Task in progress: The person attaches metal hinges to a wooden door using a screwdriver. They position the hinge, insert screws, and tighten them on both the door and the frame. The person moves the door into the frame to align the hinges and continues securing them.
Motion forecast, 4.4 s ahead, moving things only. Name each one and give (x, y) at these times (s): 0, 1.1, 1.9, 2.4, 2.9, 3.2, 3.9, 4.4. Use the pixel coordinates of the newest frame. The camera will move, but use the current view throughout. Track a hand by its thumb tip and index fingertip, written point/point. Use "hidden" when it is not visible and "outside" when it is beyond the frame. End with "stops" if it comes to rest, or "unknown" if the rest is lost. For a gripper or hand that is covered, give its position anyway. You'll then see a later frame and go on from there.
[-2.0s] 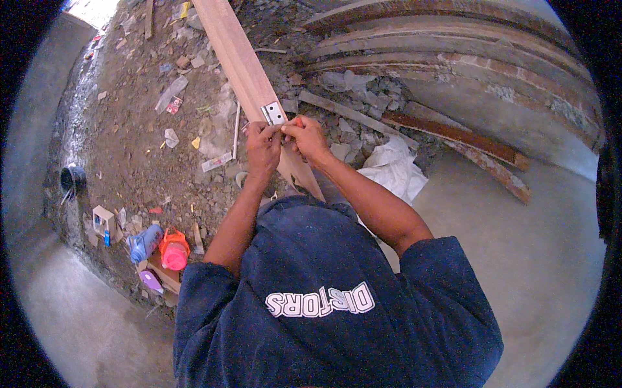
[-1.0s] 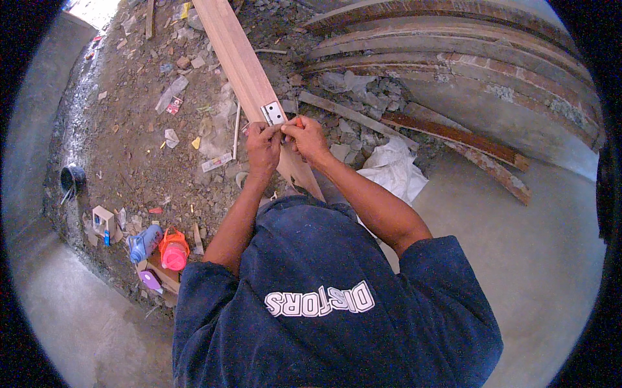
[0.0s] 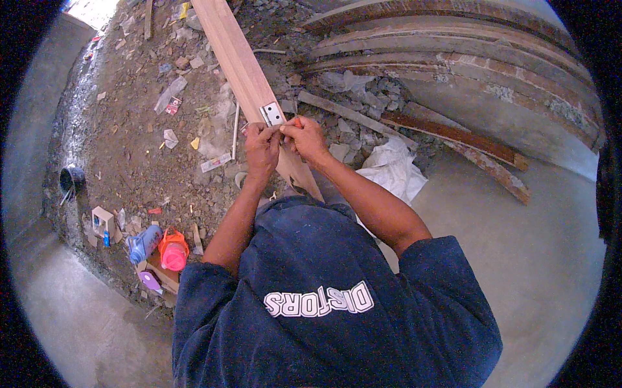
screwdriver with orange and black handle: (295, 123) (302, 114) (308, 125) (305, 129) (309, 122) (311, 134) (303, 129) (298, 125)
right hand: (282, 130)/(285, 132) (305, 104)/(299, 107) (289, 126)/(291, 120) (286, 133)/(286, 123) (293, 129)/(294, 113) (311, 142)/(303, 125) (324, 138)/(307, 127) (311, 132)/(312, 129)

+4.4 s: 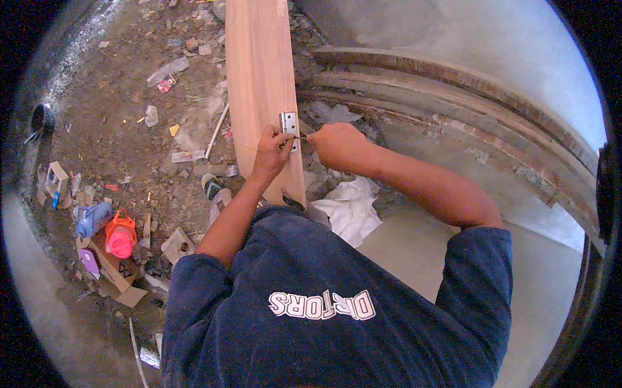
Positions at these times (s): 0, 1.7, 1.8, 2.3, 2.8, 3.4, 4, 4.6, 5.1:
screwdriver with orange and black handle: (309, 140) (328, 142) (327, 142) (327, 137) (328, 135) stops
left hand: (291, 142)/(292, 137) (332, 158)/(325, 129) (331, 157)/(327, 130) (332, 147)/(327, 122) (331, 140)/(327, 121) (335, 138)/(328, 124) (335, 135)/(327, 123) stops
right hand: (320, 149)/(320, 147) (330, 148)/(333, 149) (328, 149)/(329, 150) (335, 147)/(333, 141) (336, 146)/(331, 136) (331, 147)/(335, 138) (337, 141)/(333, 132) (339, 142)/(336, 133) (333, 139)/(333, 131)

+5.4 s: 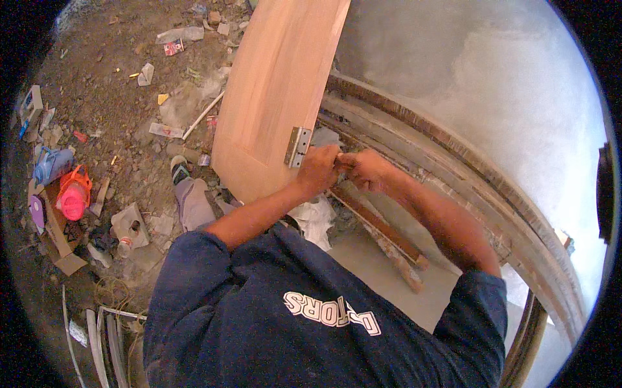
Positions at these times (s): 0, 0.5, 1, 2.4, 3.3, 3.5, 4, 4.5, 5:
left hand: (339, 160)/(337, 150) (340, 161)/(340, 142) (338, 162)/(339, 141) (338, 160)/(337, 142) (339, 161)/(340, 140) (337, 157)/(337, 135) (341, 160)/(338, 138) (340, 166)/(339, 147) (337, 164)/(337, 146)
right hand: (338, 163)/(343, 166) (341, 177)/(341, 170) (339, 172)/(342, 165) (337, 165)/(339, 161) (338, 170)/(339, 166) (337, 162)/(338, 164) (336, 171)/(341, 166) stops

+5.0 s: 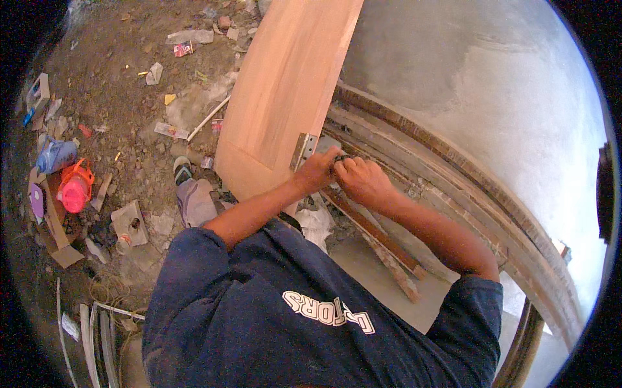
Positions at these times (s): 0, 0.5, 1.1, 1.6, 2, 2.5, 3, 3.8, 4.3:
screwdriver with orange and black handle: (334, 166) (335, 163) (339, 176) (332, 173) (335, 169) (333, 175) (326, 177) (323, 174) (326, 168)
left hand: (340, 172)/(341, 155) (337, 176)/(352, 166) (337, 190)/(348, 173) (341, 176)/(345, 158) (335, 182)/(347, 173) (337, 188)/(346, 169) (339, 177)/(341, 156) (336, 177)/(337, 160) (334, 176)/(336, 163)
right hand: (343, 181)/(342, 169) (336, 167)/(341, 159) (338, 178)/(341, 177) (341, 184)/(340, 174) (336, 173)/(337, 170) (332, 178)/(336, 173) (332, 182)/(335, 174) (328, 180)/(332, 173) (328, 177)/(333, 173)

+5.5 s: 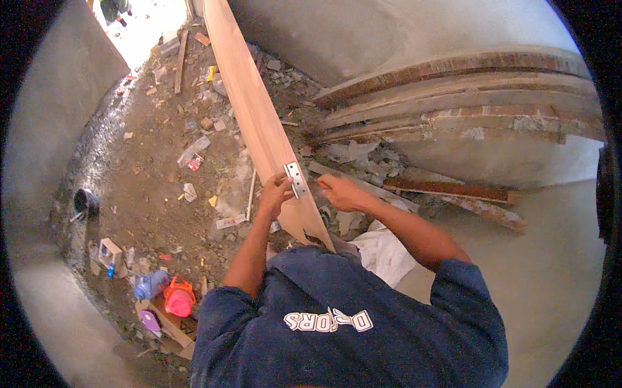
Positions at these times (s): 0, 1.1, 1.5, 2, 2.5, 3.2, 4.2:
wooden door: (257, 118) (257, 134) (251, 137) (243, 121) (240, 106) (254, 34) (254, 34)
screwdriver with orange and black handle: (317, 181) (314, 203) (257, 252) (261, 279) (209, 279) (220, 295) (221, 281)
left hand: (289, 178)/(284, 174) (269, 195)/(267, 196) (244, 243)/(256, 238) (239, 270)/(250, 268) (192, 260)/(201, 263) (203, 277)/(212, 279) (209, 271)/(216, 267)
right hand: (322, 194)/(318, 184) (308, 207)/(309, 198) (262, 262)/(250, 247) (270, 227)/(258, 207) (300, 187)/(313, 167) (247, 210)/(254, 198) (229, 185)/(233, 185)

